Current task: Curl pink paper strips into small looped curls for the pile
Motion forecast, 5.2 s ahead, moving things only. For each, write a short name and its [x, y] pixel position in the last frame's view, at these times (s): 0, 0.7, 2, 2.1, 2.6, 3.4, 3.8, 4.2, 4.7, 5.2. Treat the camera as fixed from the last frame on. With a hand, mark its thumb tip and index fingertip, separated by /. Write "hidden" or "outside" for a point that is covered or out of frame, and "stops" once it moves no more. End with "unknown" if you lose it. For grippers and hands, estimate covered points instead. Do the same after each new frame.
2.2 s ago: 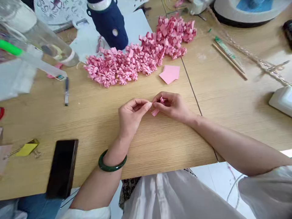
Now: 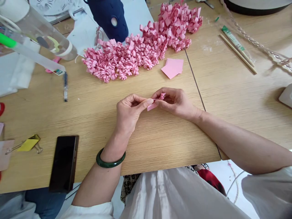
left hand: [155, 99]/[147, 102] [152, 95]/[155, 95] [153, 96]/[153, 99] [154, 97]/[153, 99] [148, 92]/[152, 96] [153, 98]/[153, 98] [155, 98]/[152, 99] stops
right hand: [149, 102]/[152, 101] [148, 97]/[159, 99] [149, 99]/[156, 100] [149, 100]/[156, 100] [150, 98]/[155, 99] [153, 100]/[154, 100] stops

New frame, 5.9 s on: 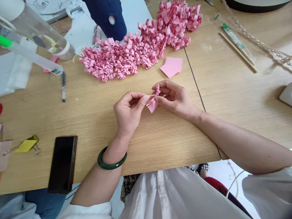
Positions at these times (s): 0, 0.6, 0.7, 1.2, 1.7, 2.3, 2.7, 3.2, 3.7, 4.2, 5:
left hand: [151, 94]/[146, 99] [149, 94]/[144, 97] [150, 95]/[145, 97] [147, 93]/[150, 93] [148, 93]/[149, 95] [151, 95]/[153, 96] [147, 92]/[148, 94] [146, 93]/[148, 96] [147, 95]/[148, 97] [151, 97]/[148, 99] [153, 99]/[147, 101]
right hand: [149, 99]/[155, 92] [150, 93]/[158, 98] [150, 92]/[159, 98] [151, 91]/[159, 96] [149, 95]/[158, 98] [153, 99]/[162, 101] [150, 94]/[155, 98] [150, 94]/[160, 102] [151, 96]/[161, 102] [156, 97]/[162, 102] [155, 98]/[160, 103]

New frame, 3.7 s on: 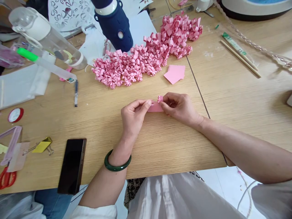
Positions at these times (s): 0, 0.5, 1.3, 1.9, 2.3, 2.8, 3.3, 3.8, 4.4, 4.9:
left hand: [152, 100]/[152, 102] [155, 103]/[152, 104] [157, 104]/[151, 106] [146, 95]/[152, 99] [154, 101]/[155, 101] [156, 104]/[153, 105] [156, 103]/[152, 105] [150, 97]/[154, 100] [155, 104]/[155, 104] [156, 104]/[154, 103]
right hand: [155, 102]/[165, 107] [159, 102]/[166, 107] [159, 103]/[164, 108] [158, 101]/[163, 106] [159, 101]/[164, 107] [159, 103]/[162, 108] [156, 105]/[159, 109] [157, 102]/[163, 107] [158, 104]/[161, 109] [156, 104]/[159, 109]

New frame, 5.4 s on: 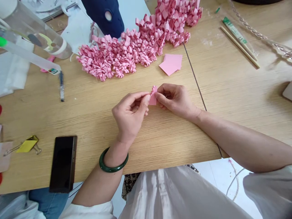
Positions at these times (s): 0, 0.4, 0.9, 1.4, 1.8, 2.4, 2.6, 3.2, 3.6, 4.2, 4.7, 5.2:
fringed pink paper piece: [153, 98] [153, 99] [153, 100] [152, 103] [149, 106] [149, 99] [150, 96] [156, 97] [155, 97] stops
left hand: [149, 95]/[149, 92] [149, 96]/[151, 95] [150, 98]/[151, 98] [152, 99]/[152, 98] [154, 99]/[148, 104] [136, 85]/[145, 89] [148, 92]/[145, 94] [154, 95]/[154, 95] [156, 93]/[155, 96] [144, 88]/[145, 88] [147, 89]/[146, 91] [145, 87]/[147, 92]
right hand: [153, 93]/[157, 99] [153, 96]/[156, 101] [154, 97]/[156, 101] [153, 98]/[153, 102] [154, 100]/[151, 102] [153, 96]/[157, 100] [153, 94]/[159, 97] [151, 94]/[157, 94] [146, 92]/[154, 93] [144, 88]/[152, 90] [148, 90]/[150, 93] [146, 91]/[151, 93]

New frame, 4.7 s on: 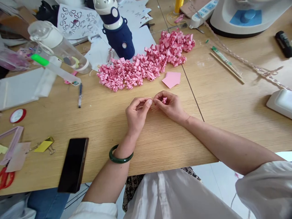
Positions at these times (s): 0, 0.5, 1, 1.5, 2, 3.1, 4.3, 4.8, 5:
fringed pink paper piece: [159, 103] [158, 104] [158, 107] [158, 108] [158, 108] [156, 106] stops
right hand: [153, 99]/[155, 102] [151, 100]/[155, 102] [147, 101]/[156, 103] [148, 104]/[155, 104] [148, 102]/[154, 104] [150, 103]/[154, 104] [148, 102]/[153, 104] [148, 103]/[153, 105] [150, 103]/[153, 105]

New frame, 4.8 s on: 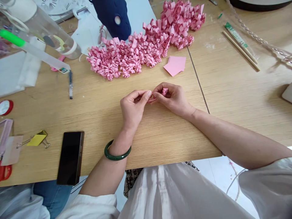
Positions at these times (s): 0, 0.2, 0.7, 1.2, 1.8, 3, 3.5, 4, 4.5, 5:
fringed pink paper piece: [156, 98] [156, 98] [156, 98] [156, 98] [155, 97] [157, 99] [155, 98] [153, 96] [152, 94] [153, 93]
left hand: [153, 90]/[151, 94] [153, 91]/[151, 93] [151, 87]/[151, 95] [153, 90]/[151, 94] [146, 86]/[151, 91] [154, 92]/[151, 94] [154, 92]/[149, 96] [153, 90]/[145, 95] [150, 88]/[145, 95] [142, 83]/[147, 89]
right hand: [148, 93]/[153, 95] [150, 93]/[154, 95] [147, 92]/[154, 96] [151, 94]/[153, 96] [151, 92]/[154, 95] [150, 94]/[154, 95] [154, 94]/[153, 95] [151, 94]/[152, 94] [151, 89]/[155, 95] [151, 86]/[158, 94]

